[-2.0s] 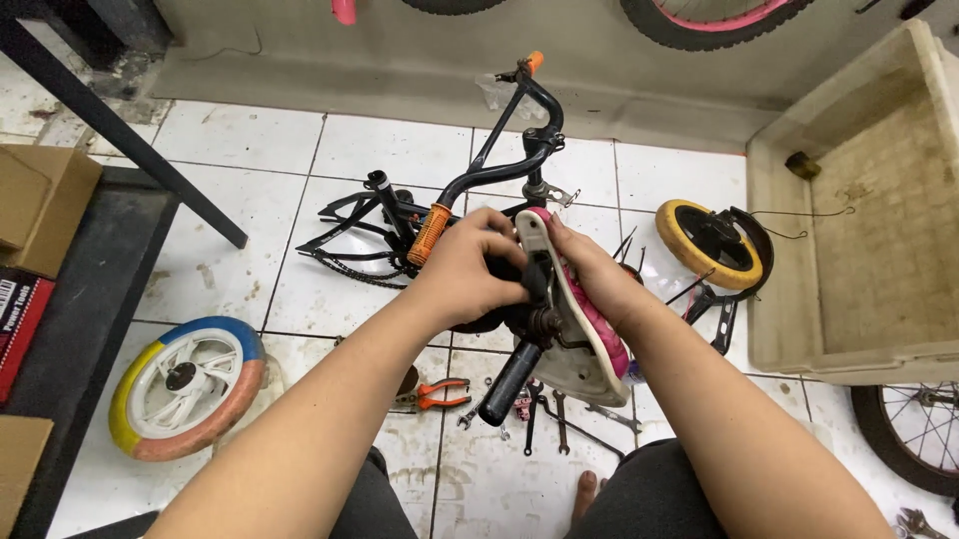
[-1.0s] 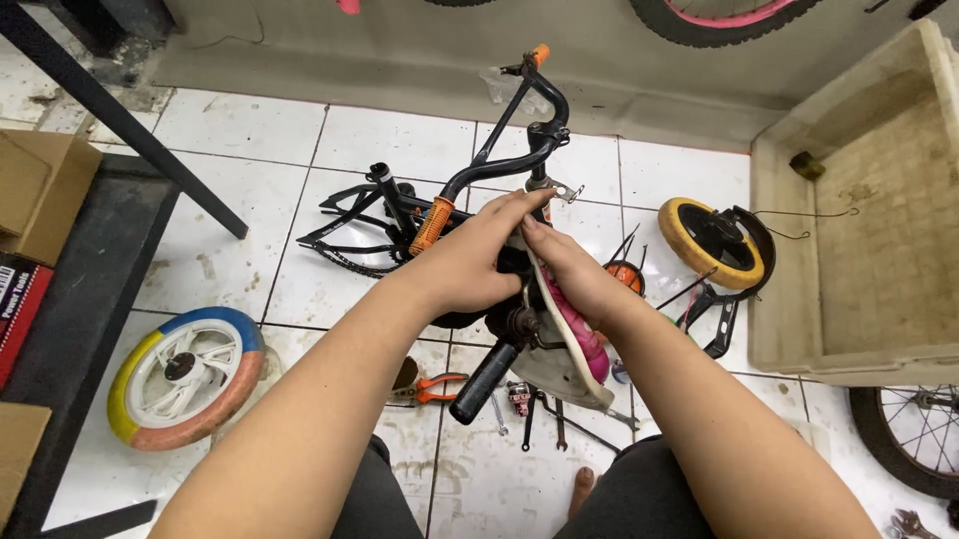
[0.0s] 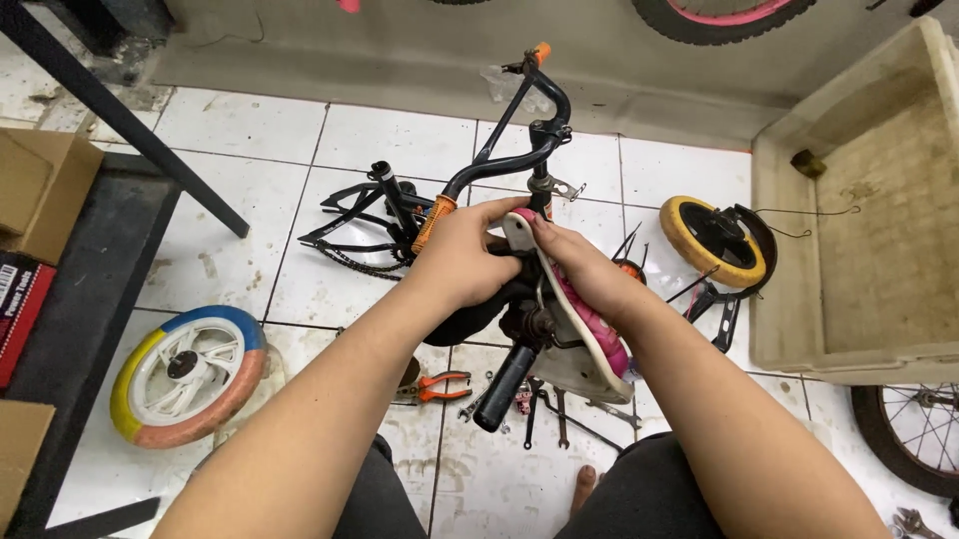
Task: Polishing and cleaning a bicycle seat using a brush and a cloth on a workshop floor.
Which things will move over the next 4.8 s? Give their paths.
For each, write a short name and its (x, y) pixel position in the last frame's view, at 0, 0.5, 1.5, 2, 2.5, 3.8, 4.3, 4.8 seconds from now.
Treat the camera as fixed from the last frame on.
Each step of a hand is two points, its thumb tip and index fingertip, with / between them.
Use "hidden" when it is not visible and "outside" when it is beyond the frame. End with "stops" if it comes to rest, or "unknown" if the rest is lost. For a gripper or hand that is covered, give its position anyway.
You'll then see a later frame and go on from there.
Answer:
pink and white bicycle seat with black post: (566, 317) (586, 305) (575, 315) (583, 323) (580, 324) (581, 330) (585, 332) (589, 329)
black cloth: (482, 307) (463, 266) (502, 295) (498, 274) (490, 291) (520, 265) stops
left hand: (511, 267)/(530, 202) (495, 228)/(493, 202) (523, 262)/(529, 228) (519, 238)/(524, 220) (521, 245)/(526, 224) (516, 255)/(526, 232) (515, 269)/(531, 238) (515, 245)/(530, 245)
right hand: (535, 222)/(510, 226) (578, 206)/(545, 228) (554, 218)/(523, 224) (554, 227)/(521, 230) (543, 237)/(512, 240) (542, 237)/(517, 241) (537, 253)/(518, 261) (552, 235)/(520, 255)

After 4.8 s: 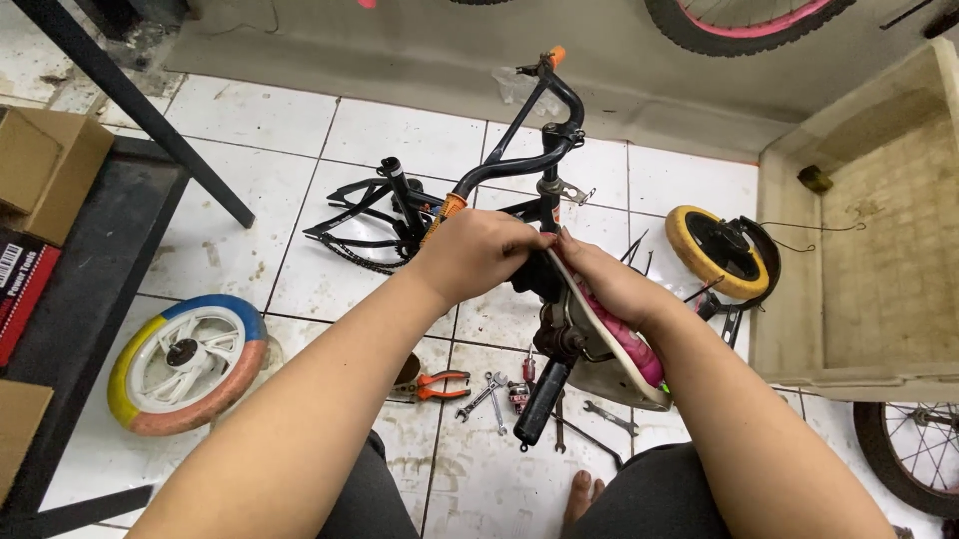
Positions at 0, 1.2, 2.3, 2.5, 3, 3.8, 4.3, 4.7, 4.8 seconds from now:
pink and white bicycle seat with black post: (596, 332) (587, 309) (614, 272) (622, 267) (632, 260) (648, 267) (605, 290) (571, 284) (570, 281)
black cloth: (532, 273) (516, 213) (545, 269) (538, 246) (551, 247) (593, 274) (588, 241) (581, 207) (579, 203)
left hand: (526, 245)/(541, 246) (527, 211)/(521, 189) (583, 292)/(583, 267) (619, 334)/(594, 281) (616, 325)/(595, 288) (590, 313)/(598, 284) (556, 230)/(585, 246) (558, 215)/(575, 237) (572, 203)/(562, 220)
right hand: (563, 237)/(529, 256) (621, 190)/(552, 215) (679, 187)/(624, 196) (683, 186)/(630, 197) (707, 189)/(650, 194) (716, 183)/(659, 184) (678, 187)/(616, 192) (644, 194)/(590, 191) (645, 193)/(591, 189)

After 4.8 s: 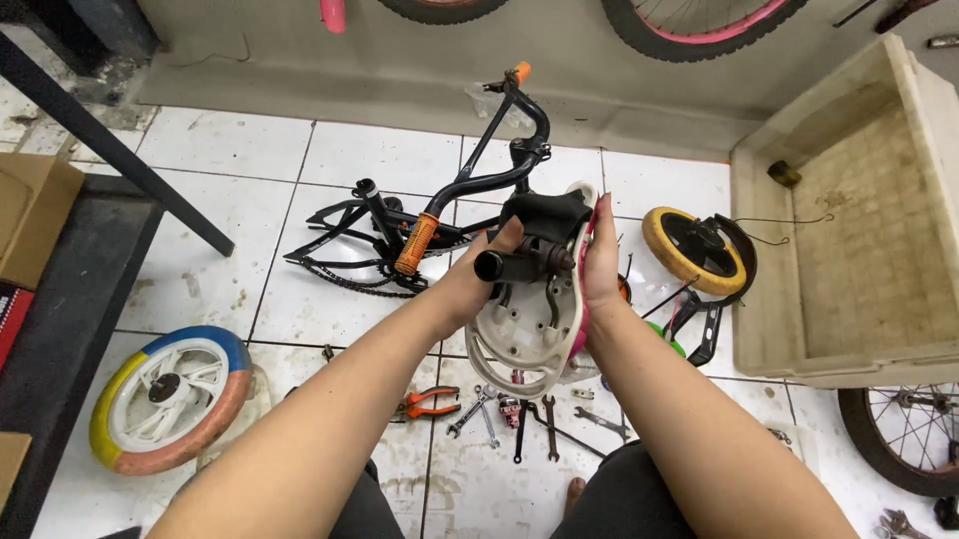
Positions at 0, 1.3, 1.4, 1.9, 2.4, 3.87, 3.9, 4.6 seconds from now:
pink and white bicycle seat with black post: (542, 293) (465, 310) (467, 315) (477, 316) (456, 315) (471, 337) (471, 337) (465, 330)
black cloth: (542, 217) (539, 258) (537, 288) (542, 308) (546, 316) (524, 364) (526, 359) (515, 305)
left hand: (531, 220)/(530, 234) (500, 242)/(469, 298) (500, 248)/(474, 302) (503, 256)/(480, 308) (516, 275)/(494, 317) (519, 287)/(477, 335) (520, 286)/(479, 334) (468, 231)/(432, 282)
right hand: (610, 202)/(559, 201) (556, 287)/(533, 264) (546, 314)/(529, 290) (555, 319)/(569, 240) (554, 324)/(546, 295) (515, 305)/(528, 350) (514, 302)/(530, 351) (520, 347)/(518, 312)

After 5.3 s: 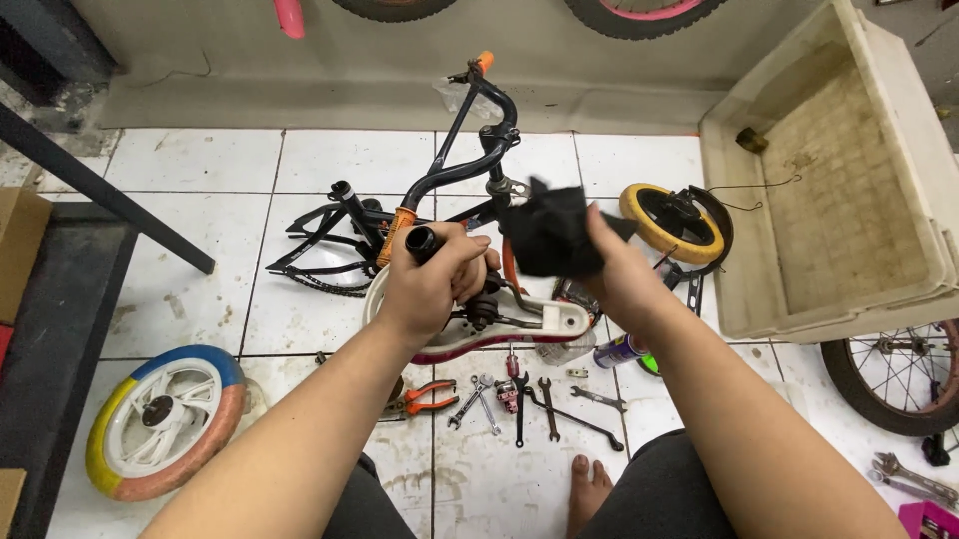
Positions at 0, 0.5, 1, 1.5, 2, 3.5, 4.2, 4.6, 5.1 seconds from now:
pink and white bicycle seat with black post: (472, 314) (471, 340) (457, 354) (452, 331) (444, 318) (469, 206) (451, 202) stops
black cloth: (551, 232) (516, 288) (509, 298) (516, 267) (509, 303) (607, 225) (505, 263) (487, 266) (486, 235)
left hand: (486, 235)/(446, 285) (486, 256)/(432, 295) (468, 258)/(414, 295) (452, 223)/(403, 270) (487, 237)/(463, 289) (395, 168)/(400, 181) (383, 173)/(387, 187) (401, 169)/(399, 183) (405, 175)/(404, 184)
right hand: (590, 186)/(562, 223) (516, 293)/(493, 314) (501, 331)/(479, 305) (509, 279)/(499, 272) (497, 353)/(493, 274) (617, 189)/(612, 204) (503, 255)/(489, 238) (495, 258)/(481, 227) (489, 270)/(468, 235)

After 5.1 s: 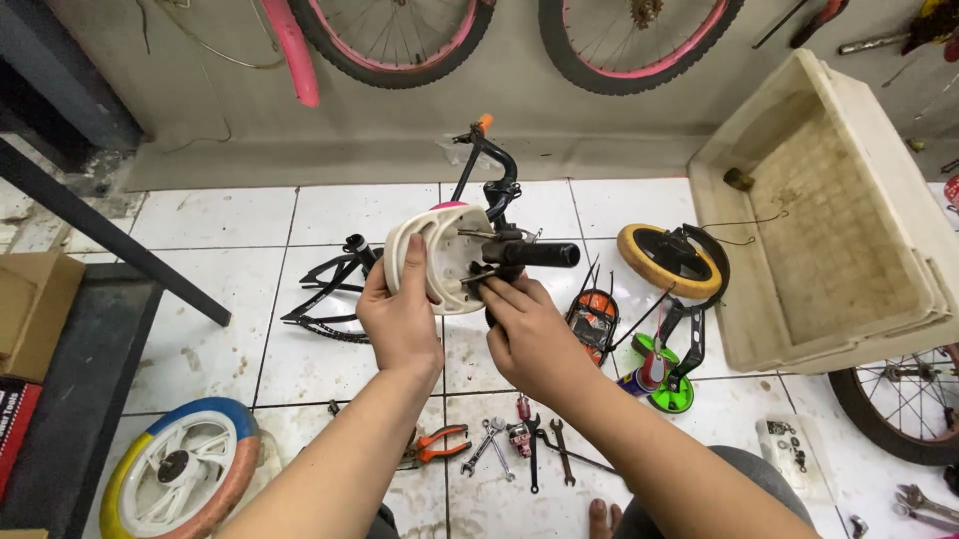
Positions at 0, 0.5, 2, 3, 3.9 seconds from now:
black cloth: (491, 287) (480, 309) (471, 356) (480, 317) (473, 338)
left hand: (418, 238)/(417, 245) (424, 239)/(410, 244) (436, 231)/(416, 229) (424, 234)/(408, 235) (437, 245)/(411, 246)
right hand: (497, 318)/(476, 288) (497, 314)/(459, 289) (470, 322)/(473, 308) (483, 329)/(488, 280) (475, 340)/(462, 297)

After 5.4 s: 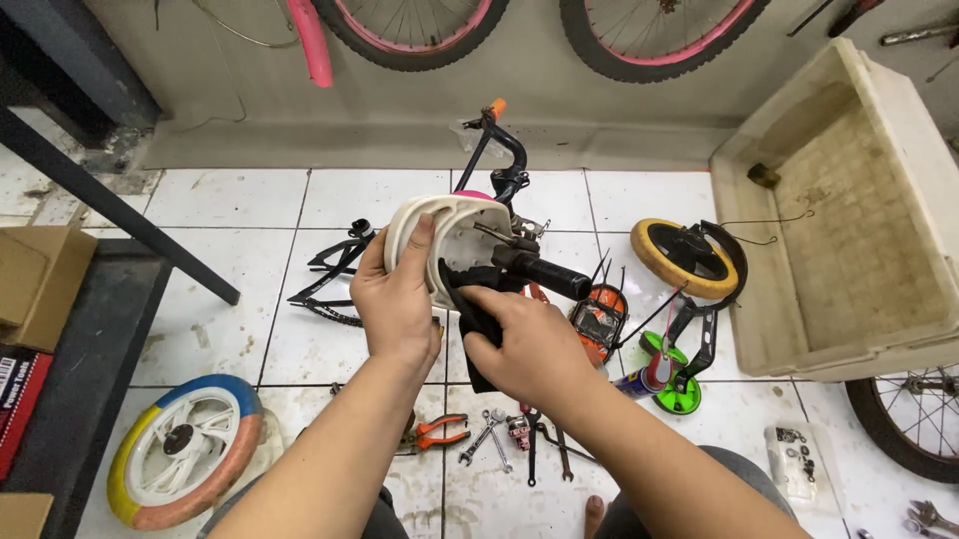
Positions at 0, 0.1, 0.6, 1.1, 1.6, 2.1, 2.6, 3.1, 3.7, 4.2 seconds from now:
pink and white bicycle seat with black post: (465, 247) (464, 246) (470, 253) (456, 241) (494, 256) (470, 254) (484, 260) (476, 253) stops
black cloth: (477, 314) (476, 320) (471, 338) (498, 315) (481, 347) (485, 356) (487, 347) (490, 345) (489, 329) (479, 348)
left hand: (428, 217)/(411, 224) (423, 218)/(409, 226) (442, 225)/(425, 231) (402, 214)/(400, 225) (477, 233)/(461, 240) (426, 226)/(420, 236) (450, 226)/(439, 238) (443, 222)/(429, 229) (441, 223)/(430, 235) (434, 221)/(426, 232)
right hand: (478, 339)/(460, 292) (475, 341)/(455, 293) (468, 346)/(455, 286) (500, 324)/(493, 282) (494, 339)/(484, 276) (502, 350)/(468, 300) (483, 365)/(468, 300) (503, 350)/(503, 288) (495, 348)/(476, 303) (480, 341)/(472, 288)

